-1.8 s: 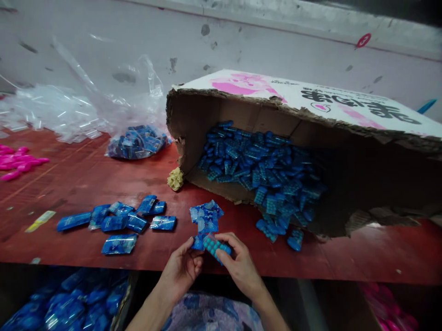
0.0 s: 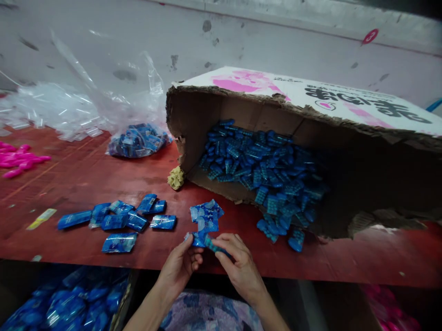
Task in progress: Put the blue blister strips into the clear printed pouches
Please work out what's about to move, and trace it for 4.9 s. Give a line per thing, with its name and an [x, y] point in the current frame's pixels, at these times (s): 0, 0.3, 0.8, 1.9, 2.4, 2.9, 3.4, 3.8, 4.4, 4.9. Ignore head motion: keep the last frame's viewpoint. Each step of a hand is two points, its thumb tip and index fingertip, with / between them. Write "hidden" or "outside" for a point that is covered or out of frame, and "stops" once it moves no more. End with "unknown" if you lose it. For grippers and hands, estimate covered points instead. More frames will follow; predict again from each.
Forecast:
blue printed pouch: [198, 240] [196, 241] [203, 236] [207, 249] [159, 207] [166, 207] stops
blue blister strip: [218, 246] [216, 248] [218, 247] [210, 256] hidden hidden hidden hidden hidden hidden
blue printed pouch: hidden hidden hidden hidden [208, 224] [205, 229] [207, 235] [212, 234] [207, 235] [209, 236]
blue blister strip: hidden hidden hidden hidden hidden hidden hidden hidden [248, 224] [226, 241]
blue blister strip: hidden hidden hidden hidden hidden hidden hidden hidden [246, 217] [247, 230]
left hand: [195, 237]/[199, 242] [196, 236]/[198, 244] [202, 238]/[204, 240] [206, 250]/[214, 248] [144, 221]/[163, 214] [208, 235]/[207, 236] [211, 233]/[208, 235] [214, 232]/[211, 238] [202, 235]/[204, 242] [202, 234]/[205, 241]
right hand: [220, 252]/[209, 244] [218, 252]/[209, 245] [217, 248]/[214, 239] [211, 265]/[211, 232] [216, 230]/[212, 224] [215, 237]/[212, 244] [216, 229]/[212, 237] [223, 230]/[219, 234] [249, 222]/[246, 217] [227, 249]/[218, 240]

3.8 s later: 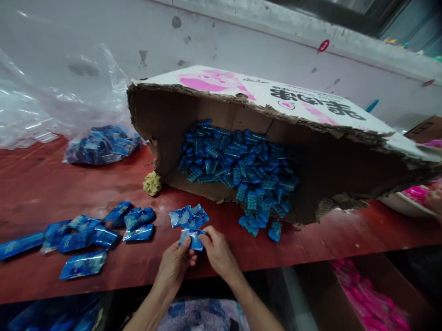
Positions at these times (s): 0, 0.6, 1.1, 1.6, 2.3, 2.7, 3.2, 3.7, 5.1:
blue printed pouch: [193, 239] [188, 241] [190, 242] [187, 243] [186, 240] [184, 250] [184, 255] [128, 223] [80, 244]
blue blister strip: hidden [230, 223] [205, 245] [203, 243] [196, 245] [186, 260] hidden hidden hidden
blue printed pouch: hidden hidden hidden hidden hidden hidden hidden [190, 225] [187, 237]
blue blister strip: hidden [226, 217] [226, 229] stops
left hand: [194, 237]/[192, 244] [182, 242]/[185, 249] [182, 241]/[185, 248] [179, 241]/[183, 247] [184, 241]/[186, 241] [181, 247]/[189, 242] [182, 260]/[191, 251] [102, 238]/[135, 225] [191, 235]/[191, 239]
right hand: [203, 233]/[200, 238] [230, 221]/[227, 217] [207, 253]/[197, 245] [206, 253]/[196, 249] [198, 256]/[188, 251] [192, 263]/[196, 234] [193, 269]/[191, 238] [197, 236]/[192, 226] [195, 231]/[193, 240]

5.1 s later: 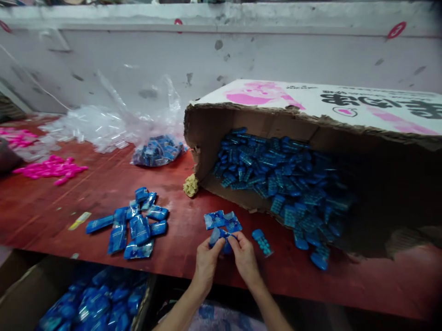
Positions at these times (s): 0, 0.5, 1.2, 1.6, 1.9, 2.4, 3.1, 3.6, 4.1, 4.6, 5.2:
blue printed pouch: [221, 240] [226, 246] [224, 246] [223, 247] [222, 244] [218, 247] [224, 251] [219, 249] [206, 243] [175, 210] [175, 210]
blue blister strip: [262, 242] [262, 242] [247, 241] [245, 242] [242, 244] [230, 253] hidden hidden hidden hidden hidden
blue printed pouch: hidden [234, 223] [234, 223] [234, 223] [234, 223] [234, 223] [234, 223] [234, 223] [234, 223] [226, 231] [220, 239]
left hand: [226, 239]/[225, 243] [227, 244]/[225, 249] [220, 243]/[224, 249] [219, 245]/[222, 250] [221, 243]/[225, 248] [219, 243]/[221, 245] [224, 253]/[228, 248] [221, 249]/[226, 252] [208, 241]/[211, 244] [176, 229]/[179, 227] [224, 239]/[217, 225]
right hand: [229, 236]/[226, 244] [240, 239]/[239, 237] [251, 245]/[251, 226] [249, 248]/[251, 228] [244, 253]/[248, 235] [231, 264]/[235, 243] [233, 266]/[234, 236] [225, 261]/[226, 236] [217, 258]/[218, 233] [236, 234]/[227, 230] [231, 242]/[229, 228]

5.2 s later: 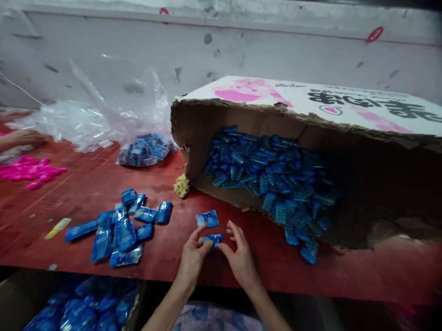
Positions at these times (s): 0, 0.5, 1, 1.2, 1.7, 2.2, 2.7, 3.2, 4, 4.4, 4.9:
blue printed pouch: [212, 241] [216, 243] [218, 244] [221, 247] [219, 250] [218, 253] [221, 248] [216, 247] stops
blue blister strip: hidden hidden hidden hidden [270, 206] [246, 237] [249, 236] [240, 238] [236, 253] [234, 255] [234, 257]
left hand: [216, 241]/[209, 226] [217, 242]/[215, 236] [221, 242]/[217, 245] [224, 242]/[222, 248] [217, 244]/[216, 253] [216, 247]/[216, 255] [218, 247]/[219, 250] [209, 243]/[210, 251] [209, 243]/[211, 252] [204, 242]/[207, 248] [206, 246]/[205, 252]
right hand: [223, 243]/[221, 229] [222, 240]/[221, 242] [226, 237]/[222, 241] [229, 237]/[224, 246] [268, 214]/[272, 204] [250, 231]/[249, 223] [224, 243]/[222, 230] [241, 246]/[236, 231] [236, 251]/[233, 244] [235, 251]/[231, 245] [234, 253]/[230, 247]

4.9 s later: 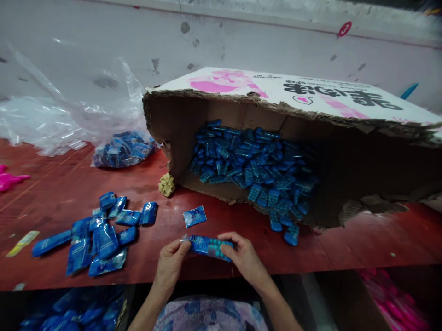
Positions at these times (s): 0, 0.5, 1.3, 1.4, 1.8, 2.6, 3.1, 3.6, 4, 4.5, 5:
blue printed pouch: [199, 244] [196, 242] [196, 249] [196, 249] [194, 245] [203, 259] [197, 254] [133, 231] stops
blue blister strip: [220, 249] [221, 251] [219, 252] [219, 252] [209, 253] hidden hidden hidden hidden hidden hidden
blue printed pouch: [195, 216] [195, 216] [195, 216] [195, 216] [195, 216] [195, 216] [195, 216] [193, 217] [201, 227] [200, 236] [193, 248]
left hand: [193, 242]/[192, 248] [188, 238]/[190, 242] [187, 245]/[190, 250] [187, 245]/[190, 252] [197, 241]/[197, 239] [202, 263]/[212, 250] [192, 249]/[199, 248] [130, 235]/[146, 224] [192, 242]/[191, 239] [203, 239]/[201, 244] [199, 246]/[197, 249]
right hand: [220, 245]/[217, 240] [223, 245]/[218, 240] [221, 248]/[216, 243] [220, 249]/[215, 243] [210, 260]/[204, 244] [209, 294]/[210, 233] [198, 274]/[201, 240] [201, 221]/[196, 216] [211, 233]/[208, 234] [210, 229]/[207, 229] [210, 225]/[208, 222]

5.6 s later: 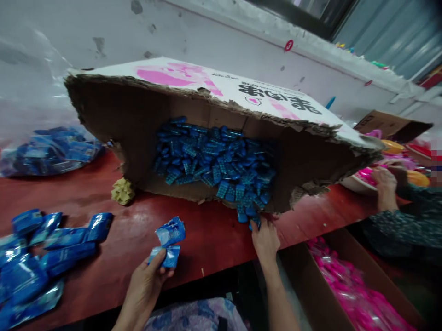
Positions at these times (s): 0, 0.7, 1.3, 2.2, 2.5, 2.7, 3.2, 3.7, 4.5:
blue printed pouch: [166, 257] [164, 253] [161, 254] [160, 251] [158, 258] [163, 266] [162, 267] [159, 260] [106, 252]
blue blister strip: [254, 222] [187, 251] [184, 255] [179, 259] [169, 268] [169, 277] hidden hidden hidden
left hand: [170, 251]/[164, 259] [158, 252]/[162, 259] [157, 247]/[160, 258] [160, 248]/[161, 247] [160, 248]/[163, 249] [163, 259]/[171, 251] [165, 269]/[172, 261] [165, 258]/[172, 248] [94, 253]/[112, 244]
right hand: [255, 220]/[261, 216] [190, 246]/[189, 238] [187, 256]/[182, 251] [177, 258]/[175, 249] [171, 269]/[166, 255] [172, 283]/[175, 239] [175, 283]/[175, 236] [177, 261]/[172, 238] [182, 234]/[178, 235]

